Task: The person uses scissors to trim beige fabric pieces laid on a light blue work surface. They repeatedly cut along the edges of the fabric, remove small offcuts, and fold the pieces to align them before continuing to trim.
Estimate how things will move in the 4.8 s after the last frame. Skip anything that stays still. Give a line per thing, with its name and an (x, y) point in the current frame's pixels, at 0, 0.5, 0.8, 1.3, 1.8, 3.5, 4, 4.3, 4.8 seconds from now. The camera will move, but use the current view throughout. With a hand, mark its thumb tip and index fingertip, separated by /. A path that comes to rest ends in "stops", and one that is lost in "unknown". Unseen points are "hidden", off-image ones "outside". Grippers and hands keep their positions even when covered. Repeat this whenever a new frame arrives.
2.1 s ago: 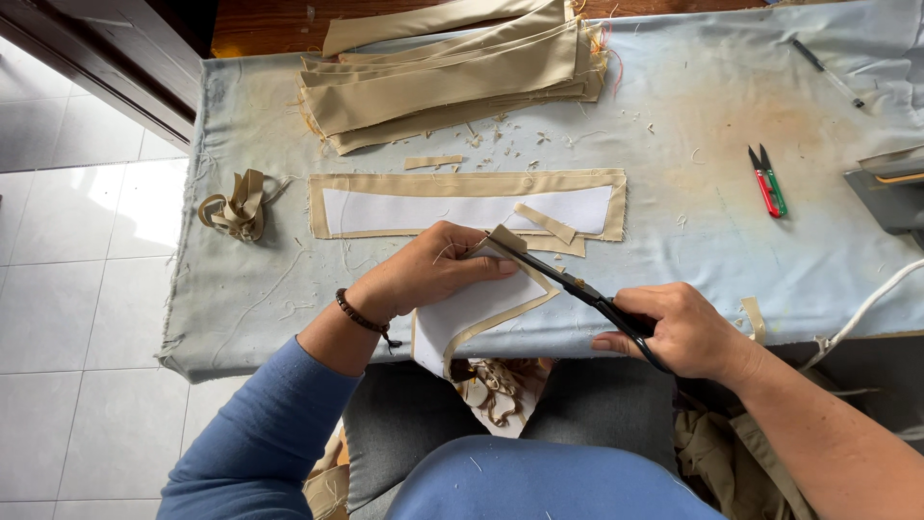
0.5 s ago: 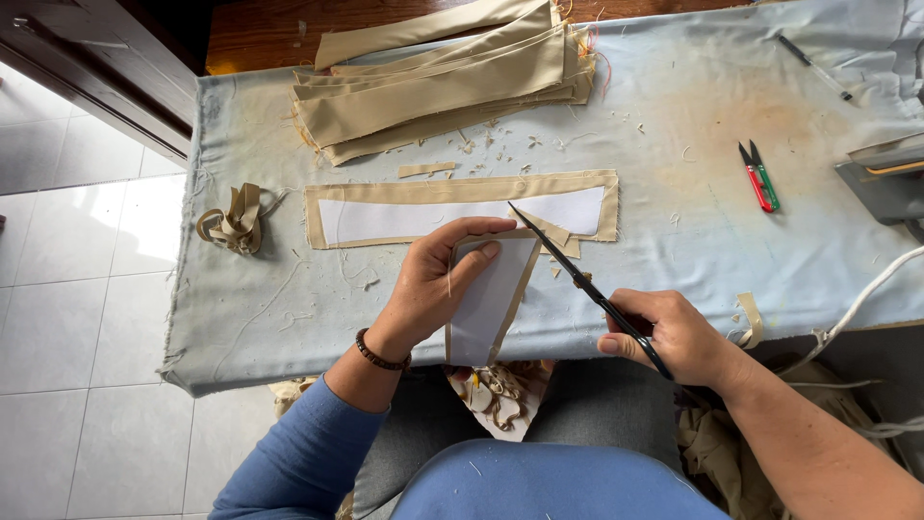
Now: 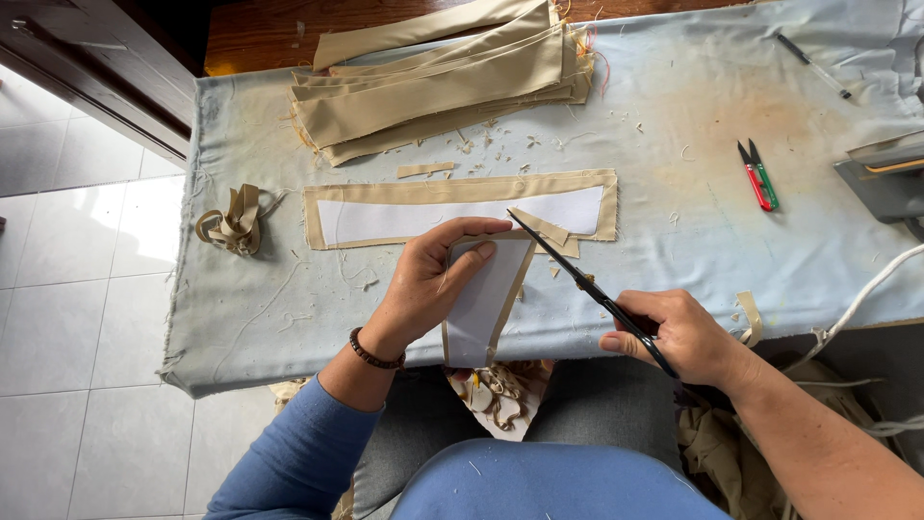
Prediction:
large black tailor's scissors: (586, 283) (600, 288) (605, 287) (595, 274) (547, 288) hidden (539, 248) stops
beige collar piece with white interfacing: (481, 306) (474, 303) (476, 305) (483, 303) (497, 302) (497, 148) (434, 180) stops
left hand: (494, 244)/(510, 224) (506, 256)/(496, 227) (507, 262)/(491, 226) (499, 245)/(481, 215) (488, 238)/(480, 224) (542, 260)/(547, 254) (469, 192)/(461, 175) stops
right hand: (603, 332)/(627, 336) (620, 353)/(668, 330) (621, 344)/(677, 324) (595, 336)/(619, 332) (535, 346)/(561, 344) unknown

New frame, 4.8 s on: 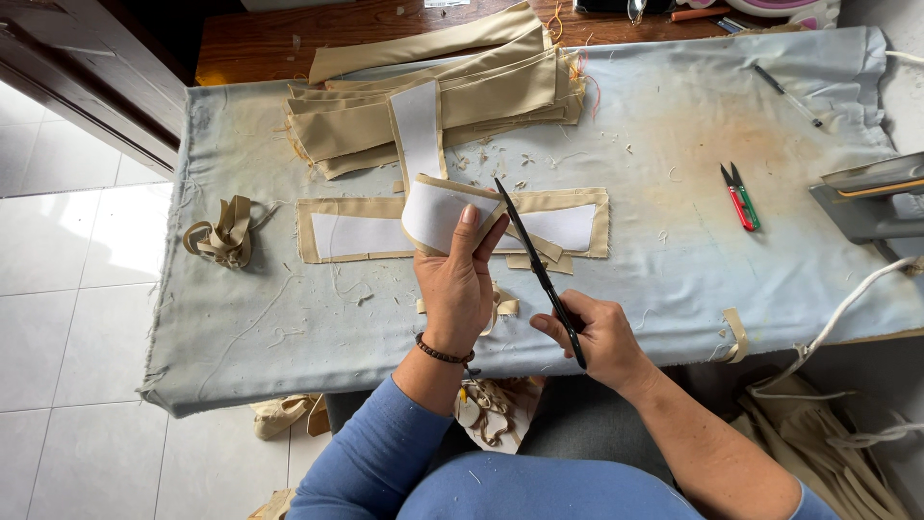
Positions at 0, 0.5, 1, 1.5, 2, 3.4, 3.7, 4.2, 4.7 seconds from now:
large black tailor's scissors: (539, 267) (570, 276) (570, 275) (543, 269) (534, 270) (660, 213) stops
beige collar piece with white interfacing: (433, 199) (437, 200) (441, 201) (454, 197) (453, 197) (463, 209) (493, 205) (525, 218) (521, 237)
left hand: (470, 209)/(458, 196) (484, 214)/(471, 201) (485, 218)/(474, 204) (474, 212)/(472, 188) (482, 214)/(473, 191) (523, 249)/(516, 236) (550, 256)/(556, 263) (541, 243)/(532, 237) (517, 253)/(549, 250)
right hand: (538, 317)/(558, 329) (568, 320)/(598, 321) (571, 318)/(601, 325) (521, 315)/(535, 330) (520, 311)/(524, 340) (649, 263)/(670, 238) (573, 248)/(575, 249) (580, 238)/(602, 219) (564, 254)/(576, 242)

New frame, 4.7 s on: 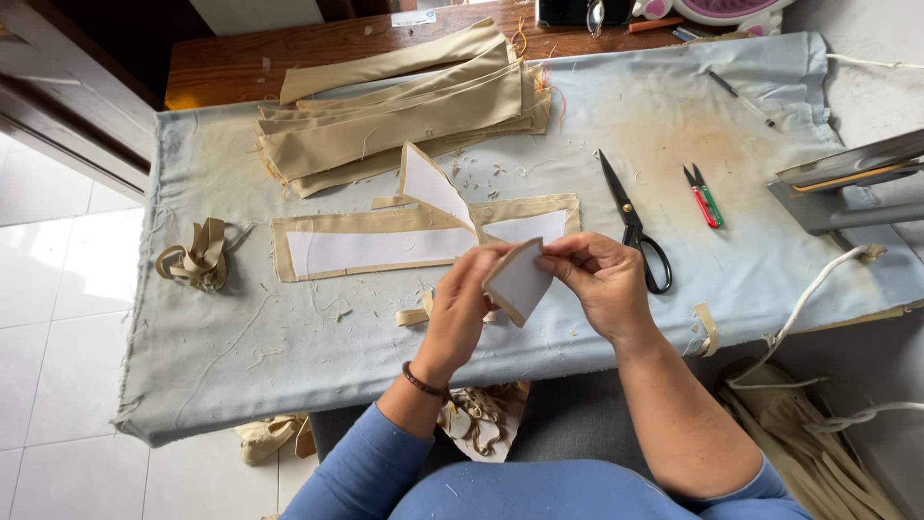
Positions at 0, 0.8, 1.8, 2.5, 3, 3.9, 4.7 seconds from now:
beige collar piece with white interfacing: (491, 246) (464, 266) (468, 270) (473, 255) (488, 266) (491, 280) (494, 279)
left hand: (487, 261)/(519, 257) (491, 296)/(510, 240) (508, 347)/(508, 258) (498, 265)/(494, 259) (514, 290)/(500, 276) (485, 292)/(493, 288) (484, 274)/(474, 287)
right hand: (534, 260)/(545, 248) (534, 270)/(547, 262) (525, 311)/(543, 285) (486, 333)/(496, 351) (502, 315)/(525, 280) (527, 290)/(529, 299) (574, 268)/(578, 278)

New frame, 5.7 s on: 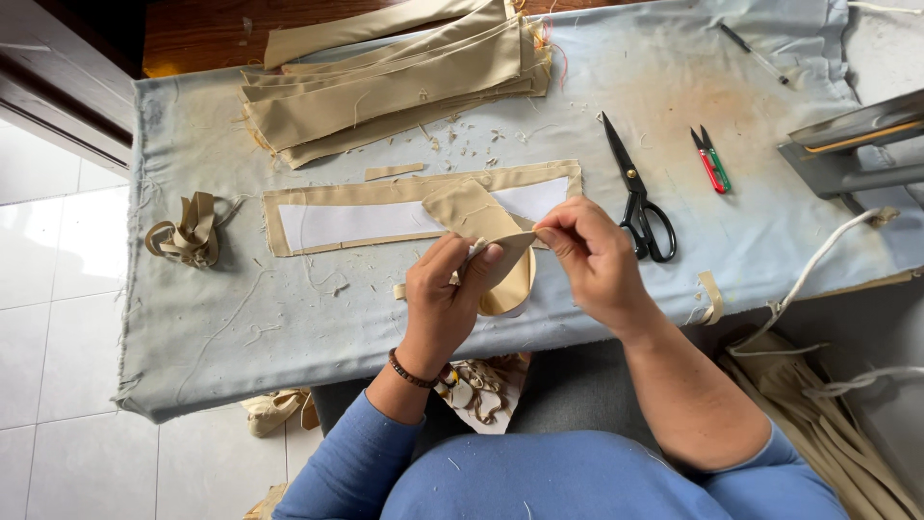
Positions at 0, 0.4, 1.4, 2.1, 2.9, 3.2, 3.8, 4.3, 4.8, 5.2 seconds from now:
beige collar piece with white interfacing: (498, 246) (525, 254) (686, 217) (535, 258) (517, 253) (511, 258) (518, 274) (545, 244) (534, 263) (493, 273)
left hand: (490, 249)/(485, 263) (550, 296)/(554, 264) (481, 262)/(513, 206) (497, 226)/(457, 159) (520, 252)/(445, 150) (521, 271)/(448, 154) (514, 332)/(497, 229) (489, 233)/(468, 228) (468, 219)/(461, 218) (472, 230)/(453, 230)
right hand: (538, 224)/(539, 229) (575, 280)/(574, 264) (870, 175)/(873, 138) (550, 213)/(553, 189) (539, 230)/(541, 231) (529, 257)/(539, 253) (521, 320)/(534, 279) (482, 292)/(502, 298) (474, 307)/(486, 309) (496, 278)/(516, 228)

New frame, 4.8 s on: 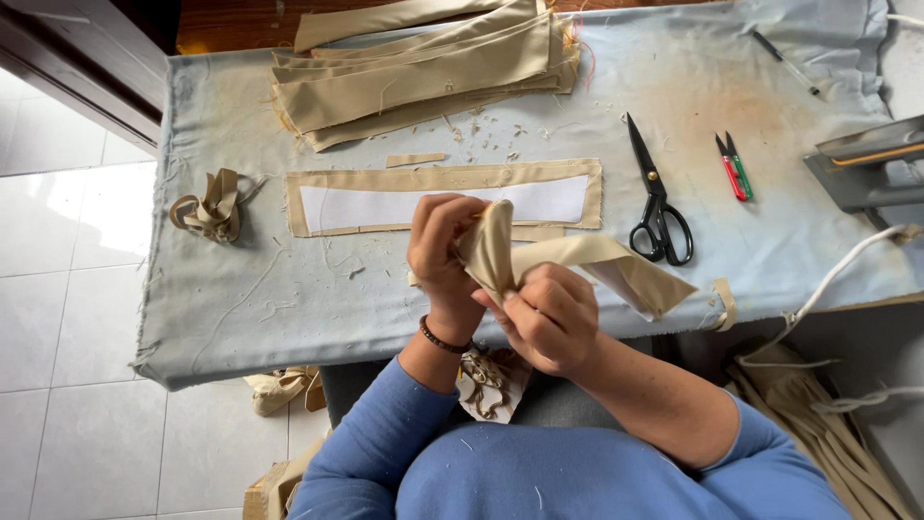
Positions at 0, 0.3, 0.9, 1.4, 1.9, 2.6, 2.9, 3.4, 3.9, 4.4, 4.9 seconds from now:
beige collar piece with white interfacing: (552, 254) (509, 263) (512, 258) (516, 249) (533, 251) (533, 259) (520, 251) (516, 253) (500, 229) (445, 265) (462, 259)
left hand: (488, 208)/(482, 207) (492, 220)/(473, 218) (507, 255)/(503, 251) (505, 250)/(493, 257) (516, 259)/(513, 248) (499, 258)/(519, 239) (532, 276)/(520, 232) (490, 240)/(494, 233) (386, 214)/(394, 206) (278, 227)/(285, 225) (254, 225)/(272, 220)
right hand: (489, 294)/(502, 297) (513, 267)/(535, 219) (556, 222)/(545, 226) (552, 223)/(552, 237) (566, 193)/(564, 198) (546, 237)/(561, 247) (522, 241)/(538, 256) (534, 209)/(530, 211) (604, 263)/(628, 249) (591, 283)/(606, 280) (649, 248)/(636, 248)

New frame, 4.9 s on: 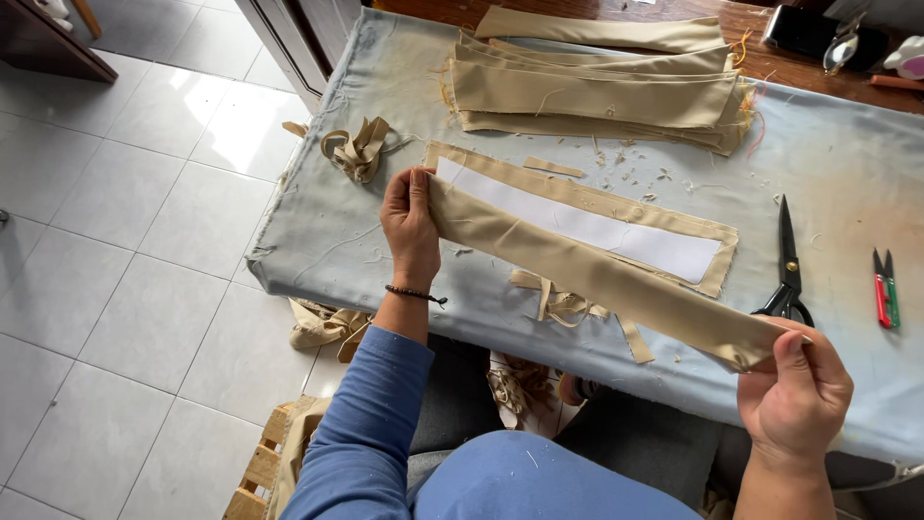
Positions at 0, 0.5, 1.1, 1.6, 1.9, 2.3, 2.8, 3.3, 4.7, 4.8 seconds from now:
beige collar piece with white interfacing: (592, 274) (592, 274) (572, 256) (552, 239) (554, 237) (566, 233) (648, 262) (634, 198) (634, 110) (634, 110)
bunch of thin beige fabric offcuts: (559, 300) (559, 300) (559, 300) (559, 300) (559, 300) (559, 300) (559, 300) (559, 300) (525, 300) (513, 336)
left hand: (416, 173)/(430, 175) (411, 177)/(421, 182) (406, 168)/(408, 166) (689, 274)/(694, 263) (713, 273)/(707, 265) (707, 243)/(707, 244) (653, 265)/(648, 247) (481, 139)/(489, 147) (544, 214)/(550, 188) (548, 218)/(558, 193)
right hand: (791, 335)/(773, 330) (804, 329)/(784, 339) (740, 294)/(744, 295) (687, 278)/(709, 265) (680, 292)/(715, 281) (680, 293)/(700, 290) (773, 270)/(778, 279) (807, 220)/(808, 232) (548, 364)/(541, 321) (548, 391)/(528, 353)

